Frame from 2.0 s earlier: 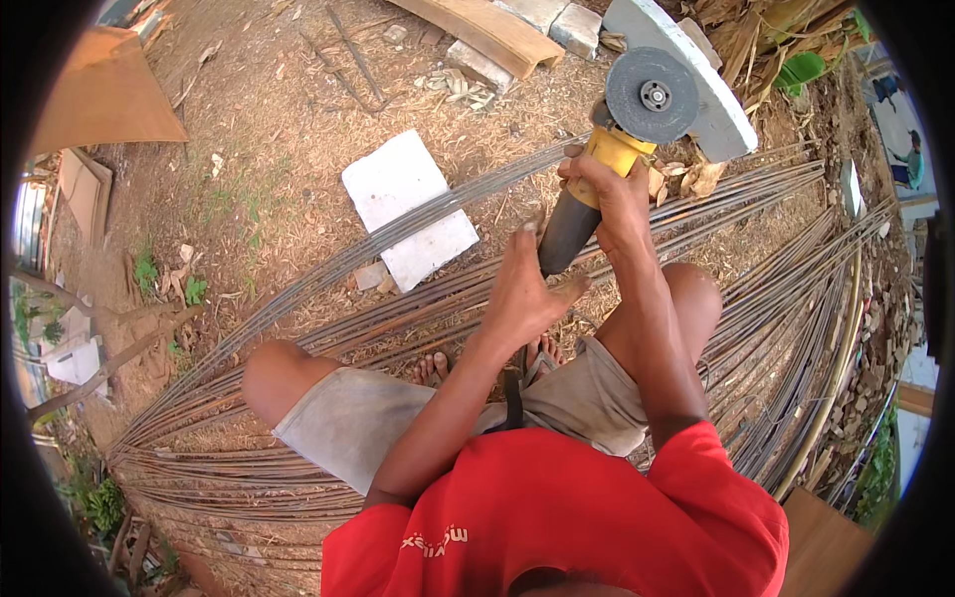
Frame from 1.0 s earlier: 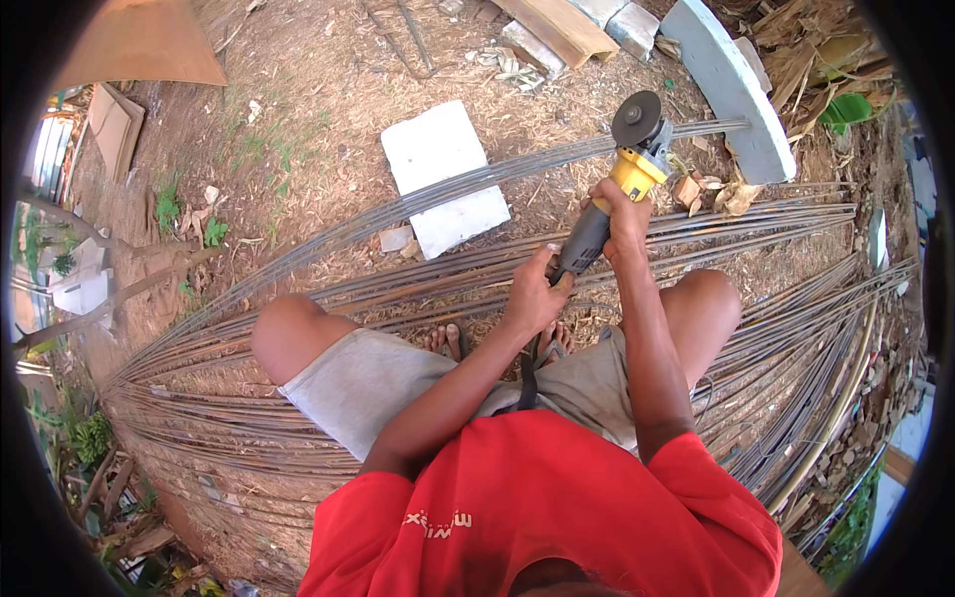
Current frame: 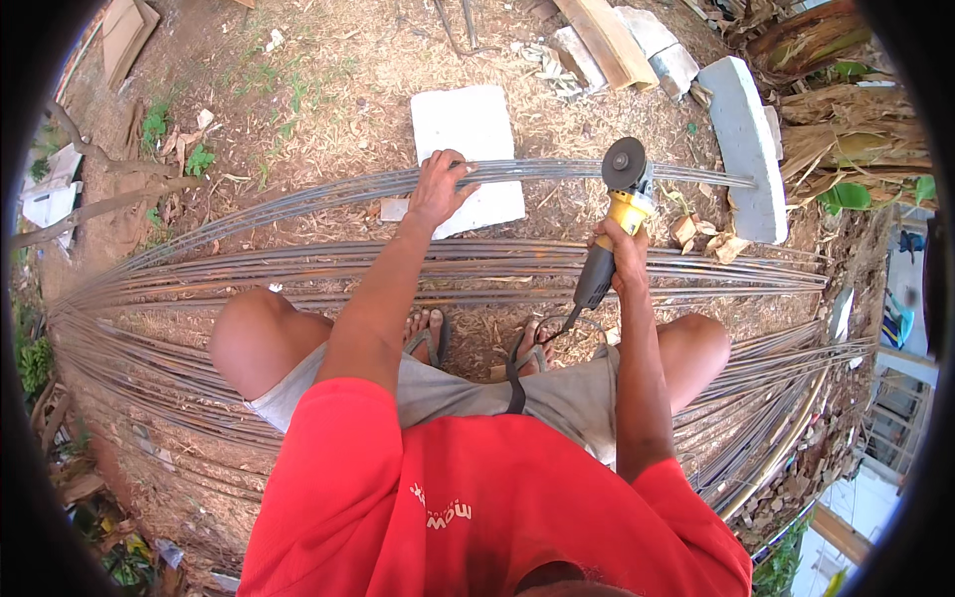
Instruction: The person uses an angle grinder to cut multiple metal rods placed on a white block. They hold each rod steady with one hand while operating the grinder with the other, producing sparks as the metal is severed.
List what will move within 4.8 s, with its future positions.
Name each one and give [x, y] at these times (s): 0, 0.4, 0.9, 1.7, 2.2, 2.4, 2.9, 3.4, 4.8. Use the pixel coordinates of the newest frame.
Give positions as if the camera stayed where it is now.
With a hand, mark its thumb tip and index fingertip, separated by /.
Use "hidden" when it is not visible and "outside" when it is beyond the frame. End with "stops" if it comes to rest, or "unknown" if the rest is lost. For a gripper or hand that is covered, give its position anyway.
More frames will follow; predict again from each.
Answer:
yellow and black angle grinder: [625, 218] [590, 218] [564, 230] [559, 232] [558, 232] [558, 232] [558, 230] [561, 229] [565, 226]
right hand: [599, 224]/[608, 220] [570, 231]/[582, 217] [543, 243]/[558, 226] stops

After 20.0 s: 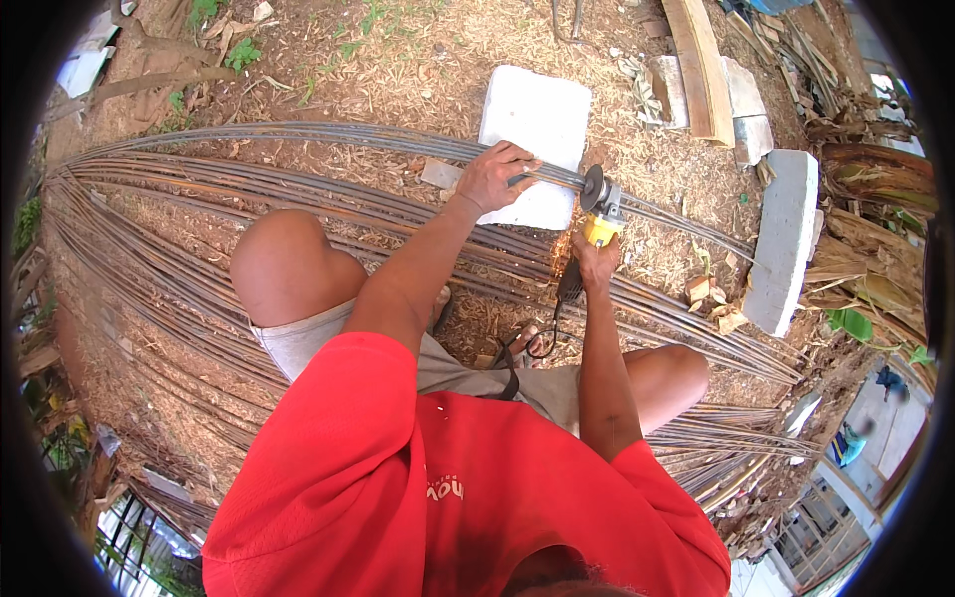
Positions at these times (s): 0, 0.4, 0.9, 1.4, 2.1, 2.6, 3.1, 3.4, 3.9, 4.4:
yellow and black angle grinder: [600, 230] [599, 231] [598, 234] [599, 234] [599, 234] [685, 246] [756, 345] [753, 375] [742, 428] [746, 422]
bundle of long grey metal rods: [464, 151] [464, 150] [463, 151] [463, 150] [463, 151] [461, 151] [431, 140] [380, 131] [380, 130] [545, 151]
left hand: [536, 182]/[541, 164] [535, 182]/[541, 165] [536, 183]/[541, 164] [535, 182]/[540, 165] [535, 182]/[541, 165] [532, 181]/[538, 164] [462, 167]/[463, 112] [386, 152]/[374, 122] [388, 140]/[372, 135] [623, 187]/[603, 172]
right hand: [575, 234]/[589, 224] [575, 234]/[592, 224] [572, 239]/[590, 227] [575, 238]/[590, 227] [575, 237]/[592, 227] [661, 240]/[669, 239] [756, 328]/[752, 326] [765, 362]/[760, 357] [750, 421]/[746, 413] [758, 414]/[753, 405]

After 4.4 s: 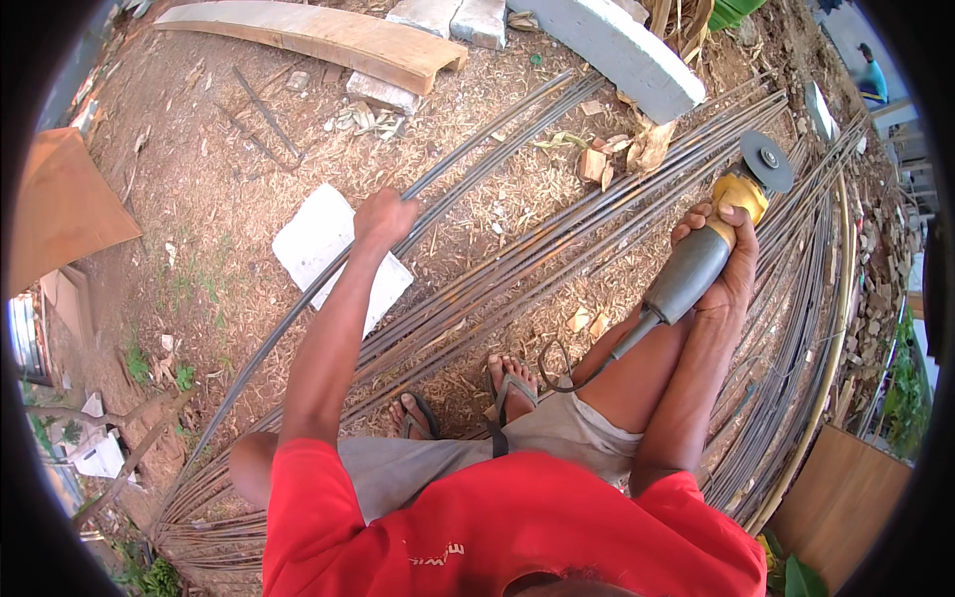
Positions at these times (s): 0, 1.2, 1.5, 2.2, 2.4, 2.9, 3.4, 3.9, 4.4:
yellow and black angle grinder: [722, 228] [747, 264] [763, 271] [642, 180] [543, 195] [439, 249] [441, 244] stops
bundle of long grey metal rods: [345, 255] [339, 267] [361, 240] [319, 282] [301, 303] [301, 303] [300, 306] stops
left hand: [410, 205]/[395, 212] [410, 197]/[390, 216] [463, 150]/[442, 172] [362, 208]/[342, 204] [339, 267]/[320, 265] [342, 269]/[330, 266] stops
right hand: [722, 206]/[711, 203] [753, 250]/[736, 236] [763, 264]/[748, 250] [620, 191]/[616, 192] [519, 215]/[526, 210] [432, 276]/[437, 251] [430, 270]/[443, 242] [426, 270]/[439, 244] [434, 262]/[435, 238]

